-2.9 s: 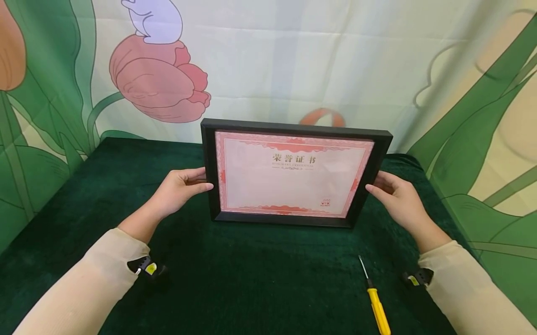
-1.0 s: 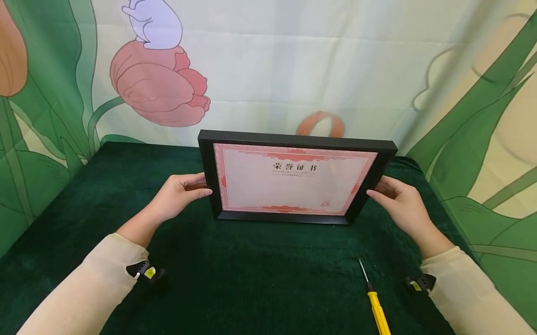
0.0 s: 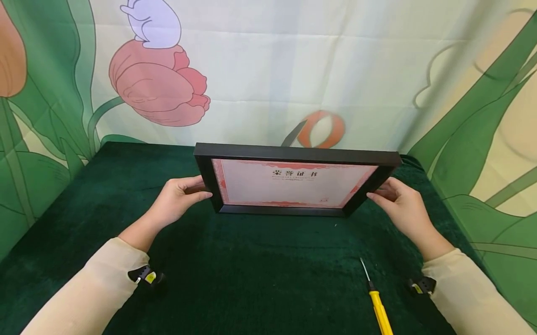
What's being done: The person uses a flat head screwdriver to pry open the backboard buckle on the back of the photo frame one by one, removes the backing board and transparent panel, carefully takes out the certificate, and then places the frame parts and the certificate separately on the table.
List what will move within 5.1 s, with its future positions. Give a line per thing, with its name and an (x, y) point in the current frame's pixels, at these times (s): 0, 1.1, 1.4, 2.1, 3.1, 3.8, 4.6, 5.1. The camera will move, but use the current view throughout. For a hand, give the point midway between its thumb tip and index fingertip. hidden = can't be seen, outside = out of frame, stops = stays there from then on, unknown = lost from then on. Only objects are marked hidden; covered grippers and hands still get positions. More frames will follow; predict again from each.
black photo frame: (292, 181) (293, 188) (293, 192) (294, 209) (286, 221) (280, 237) (281, 249) (280, 250)
left hand: (218, 184) (207, 185) (213, 190) (210, 200) (209, 210) (211, 223) (214, 232) (214, 232)
right hand: (361, 187) (362, 194) (365, 199) (367, 203) (360, 216) (350, 233) (349, 243) (349, 245)

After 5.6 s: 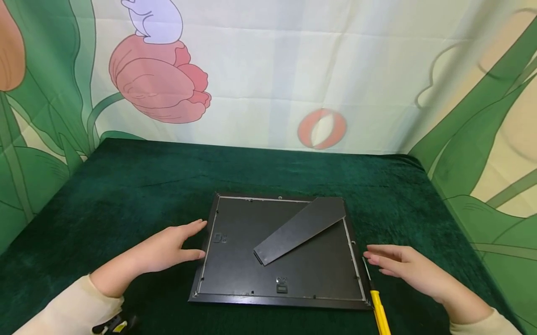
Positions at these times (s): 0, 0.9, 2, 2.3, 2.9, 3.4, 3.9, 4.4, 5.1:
yellow-handled flat head screwdriver: (376, 298) (375, 298) (328, 242) (296, 251) (256, 266) (243, 273) (234, 276) (224, 272) (242, 245)
left hand: (212, 232) (214, 253) stops
right hand: (362, 246) (366, 290) (323, 239) (292, 248) (255, 258) (243, 266) (234, 269) (224, 271) (204, 269)

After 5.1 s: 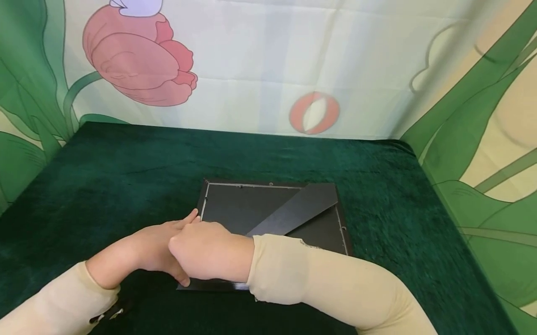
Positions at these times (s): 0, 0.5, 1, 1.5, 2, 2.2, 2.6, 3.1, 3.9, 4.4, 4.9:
yellow-handled flat head screwdriver: (230, 234) (241, 216) (236, 200) (228, 192) (227, 190) (227, 190) (226, 188) (266, 196) (266, 198) (262, 196) (257, 194)
left hand: (205, 243) (207, 239) (208, 232) unknown
right hand: (191, 258) (242, 218) (237, 200) (228, 194) (212, 186) (207, 189) (227, 192) (264, 195) (265, 195) (262, 193) (258, 192)

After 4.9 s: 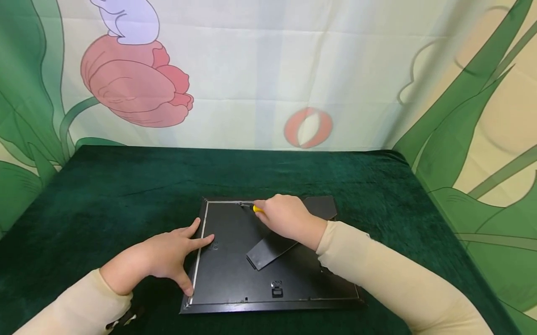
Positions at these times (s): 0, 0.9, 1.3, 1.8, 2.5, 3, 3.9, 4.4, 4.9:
yellow-handled flat head screwdriver: (256, 208) (254, 205) (262, 199) (262, 199) (269, 263) (266, 262) (256, 261) (254, 266) (255, 283)
right hand: (257, 207) (261, 208) (262, 198) (264, 197) (273, 254) (269, 253) (259, 244) (256, 246) (266, 262)

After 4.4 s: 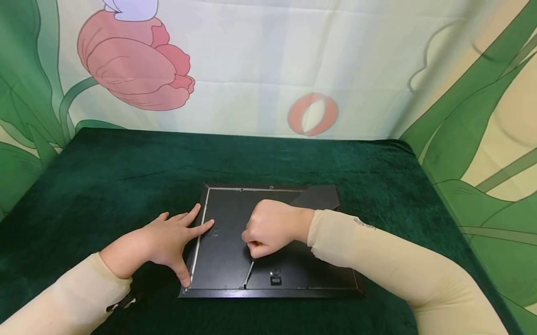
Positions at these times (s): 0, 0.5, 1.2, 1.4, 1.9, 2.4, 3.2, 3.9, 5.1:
yellow-handled flat head screwdriver: (254, 255) (255, 272) (267, 275) (292, 246) (310, 221) (318, 234) (313, 241) (318, 248) (329, 279)
left hand: (210, 244) (210, 244) (210, 243) (209, 244) (210, 244) (209, 245) (224, 268) stops
right hand: (257, 235) (267, 251) (281, 256) (291, 240) (307, 210) (309, 211) (305, 220) (311, 231) (323, 260)

